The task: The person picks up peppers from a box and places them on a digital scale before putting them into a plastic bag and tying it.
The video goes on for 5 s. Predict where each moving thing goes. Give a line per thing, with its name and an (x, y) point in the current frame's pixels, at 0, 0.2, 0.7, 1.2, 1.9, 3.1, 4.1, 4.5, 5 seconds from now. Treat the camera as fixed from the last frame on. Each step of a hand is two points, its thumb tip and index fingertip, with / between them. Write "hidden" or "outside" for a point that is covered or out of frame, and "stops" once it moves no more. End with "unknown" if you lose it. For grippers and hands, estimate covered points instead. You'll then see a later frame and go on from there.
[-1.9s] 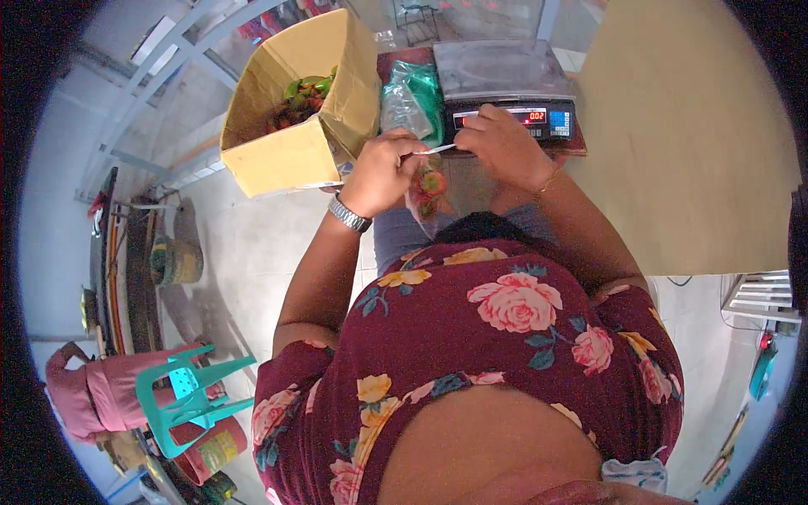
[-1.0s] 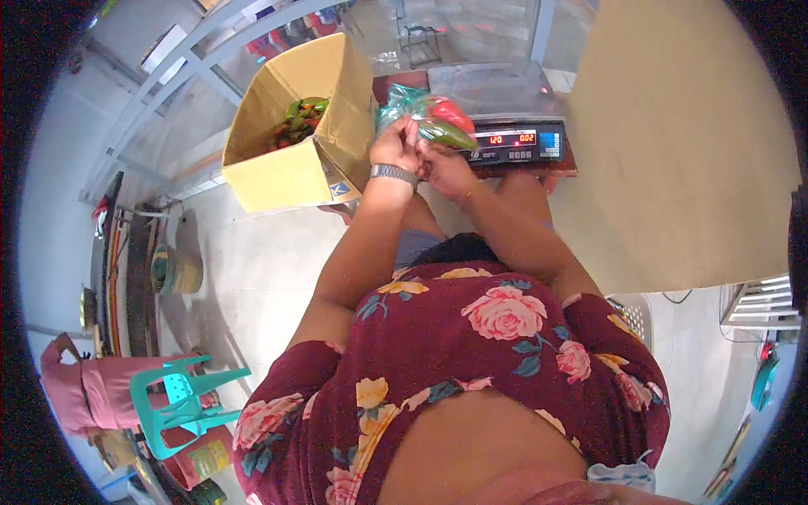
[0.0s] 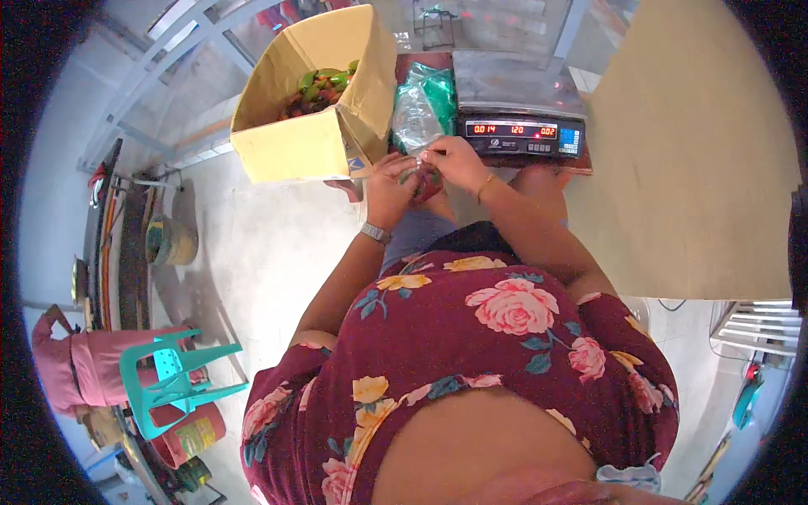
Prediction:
clear plastic bag of peppers: (428, 187) (420, 187) (414, 192) (414, 189) (420, 183) hidden (461, 155) (542, 184) (607, 326)
left hand: (414, 176)/(415, 163) (410, 173)/(410, 163) (406, 173)/(404, 155) (405, 161)/(391, 145) (409, 158)/(402, 150) (422, 150)/(418, 120) (462, 142)/(462, 121) (414, 189)/(431, 185) (402, 182)/(421, 177)
right hand: (420, 158)/(424, 160) (414, 163)/(416, 160) (416, 163)/(418, 155) (416, 160)/(414, 157) (412, 153)/(411, 146) (413, 145)/(416, 138) (452, 109)/(452, 109) (597, 171)/(594, 171) (608, 330)/(610, 330)

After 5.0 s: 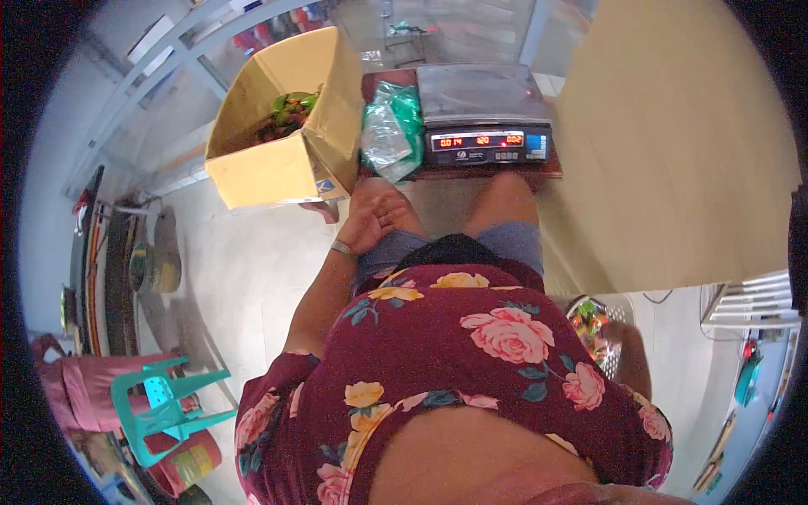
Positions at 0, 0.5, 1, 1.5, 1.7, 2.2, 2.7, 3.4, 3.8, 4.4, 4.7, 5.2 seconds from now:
curved green-yellow pepper: hidden hidden hidden hidden hidden hidden (402, 82) (457, 95) (449, 92) stops
small red pepper: hidden hidden hidden hidden hidden hidden (427, 85) (477, 104) stops
left hand: (375, 199)/(394, 193) (394, 209)/(406, 201) (321, 65)/(316, 66) (329, 94)/(326, 95) (328, 98)/(329, 96) (334, 80)/(330, 71) (433, 79)/(427, 74) (458, 80)/(437, 86) (346, 12)/(338, 15) (324, 121)/(325, 114) stops
right hand: (591, 332)/(593, 332) (568, 317)/(570, 314) (506, 196)/(505, 194) (488, 208)/(488, 205) (489, 210)/(489, 207) (482, 205)/(478, 201) (469, 203)/(469, 200) (466, 204)/(471, 203) (473, 201)/(474, 198) (479, 200)/(479, 198) stops

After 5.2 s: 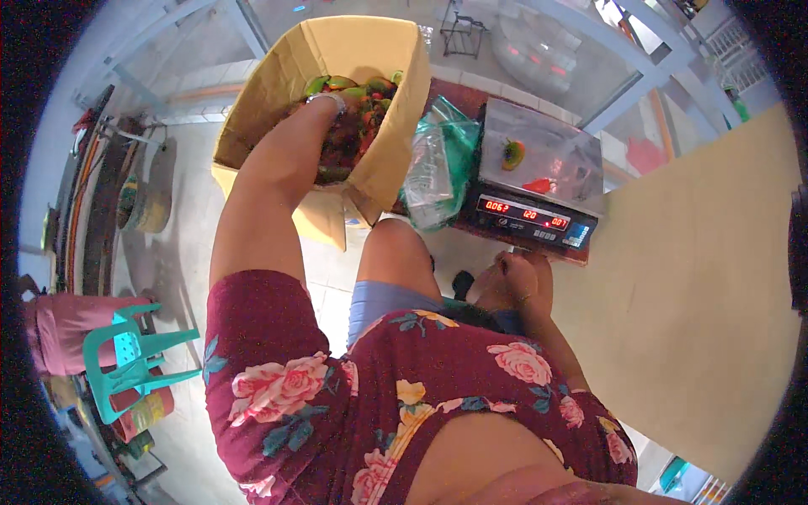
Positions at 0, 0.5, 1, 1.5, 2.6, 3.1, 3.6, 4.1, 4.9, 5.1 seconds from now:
small red pepper: (539, 186) (539, 186) (539, 186) (539, 186) (539, 186) (540, 188) (566, 174) (549, 174) stops
light green pepper: hidden hidden (387, 46) (550, 175) (535, 164) (541, 169) stops
mottled green-orange pepper: hidden hidden (349, 44) (535, 152) (532, 167) (529, 159) (528, 162) stops
left hand: (357, 120)/(361, 117) (384, 98)/(382, 89) (377, 54)/(361, 54) (533, 170)/(522, 157) (533, 187)/(525, 145) (528, 164)/(523, 140) (544, 167)/(540, 158) (468, 46)/(469, 44) (371, 117)/(370, 113) (370, 106)/(371, 100)
right hand: (503, 269)/(501, 263) (500, 270)/(499, 265) (493, 260)/(497, 256) (562, 178)/(550, 166) (541, 168)/(547, 164) (524, 191)/(542, 178) (557, 177)/(567, 166) (533, 235)/(537, 224) (513, 268)/(513, 261) (511, 267)/(509, 258)

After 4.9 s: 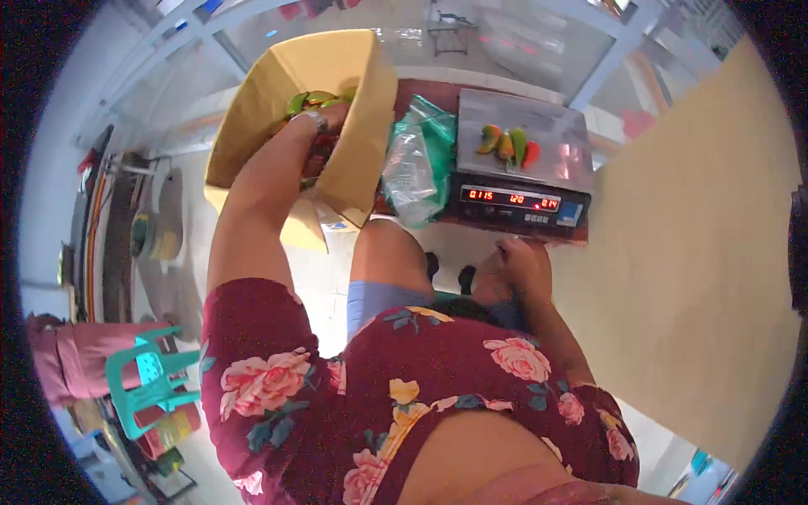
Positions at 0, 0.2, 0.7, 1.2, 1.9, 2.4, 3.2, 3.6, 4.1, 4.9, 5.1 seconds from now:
orange pepper: hidden hidden (313, 86) (463, 107) (513, 139) stops
broad red pepper: hidden hidden hidden hidden hidden hidden hidden hidden hidden (336, 42) (388, 54)
left hand: (348, 127)/(347, 123) (344, 116)/(345, 110) (311, 66)/(308, 73) (464, 78)/(462, 75) (515, 125)/(514, 113) (467, 79)/(463, 69) (324, 97)/(315, 96) (371, 133)/(367, 125) (363, 96)/(361, 89) (326, 46)/(333, 32) (378, 84)/(389, 77)
right hand: (505, 254)/(505, 247) (504, 254)/(502, 245) (501, 255)/(501, 246) (503, 253)/(505, 247) (496, 247)/(498, 242) (490, 248)/(495, 245) (497, 248)/(497, 241) (503, 247)/(506, 247) (501, 252)/(502, 245) (495, 247)/(497, 242) (497, 241)/(499, 237)

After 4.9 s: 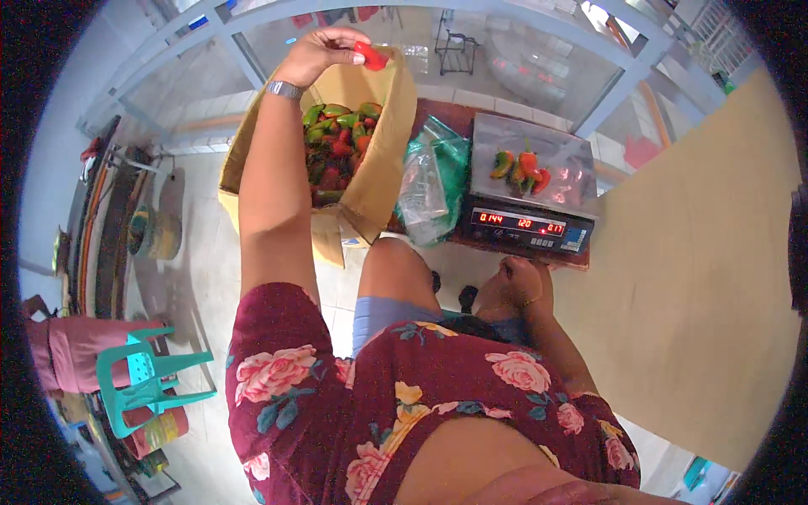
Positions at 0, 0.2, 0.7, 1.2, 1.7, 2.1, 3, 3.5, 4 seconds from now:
broad red pepper: (369, 56) (429, 76) (536, 182) (556, 191) stops
left hand: (361, 59)/(368, 45) (416, 105)/(428, 98) (473, 214)/(487, 205) (410, 230)/(410, 226) (406, 223)/(410, 222) (405, 222)/(410, 218) (447, 254)/(449, 244) (375, 136)/(370, 133) (375, 132)/(365, 126)
right hand: (503, 269)/(505, 265) (506, 263)/(508, 260) (537, 184)/(549, 166) (563, 186)/(569, 182) (527, 268)/(528, 268) (524, 268)/(522, 258) (499, 158)/(503, 145) (496, 206)/(497, 187) (533, 259)/(533, 248)

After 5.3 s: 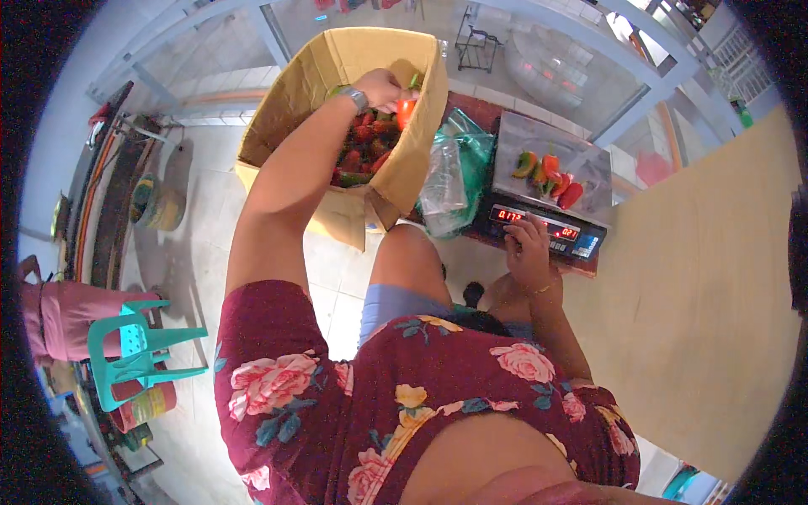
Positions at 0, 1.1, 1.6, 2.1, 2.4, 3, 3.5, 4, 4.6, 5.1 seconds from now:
curved green-yellow pepper: (524, 164) (524, 164) (524, 164) (524, 164) (524, 164) (524, 164) (524, 164) (569, 197) (616, 238) (519, 281)
red pepper with yellow tip: hidden hidden hidden hidden hidden (488, 106) (493, 158) (474, 155) (523, 169) (520, 168)
left hand: (417, 95)/(401, 97) (413, 98)/(418, 101) (316, 125)/(311, 115) (321, 135)/(315, 127) (302, 120)/(298, 112) (471, 123)/(476, 84) (484, 165)/(478, 159) (468, 159)/(468, 160) (524, 169)/(508, 162) (492, 156)/(477, 155)
right hand: (509, 239)/(510, 228) (518, 258)/(520, 250) (526, 264)/(530, 255) (531, 276)/(531, 269) (529, 275)/(529, 267) (529, 276)/(530, 266) (546, 194)/(549, 180) (512, 156)/(513, 141) (598, 226)/(605, 226) (520, 288)/(526, 273)

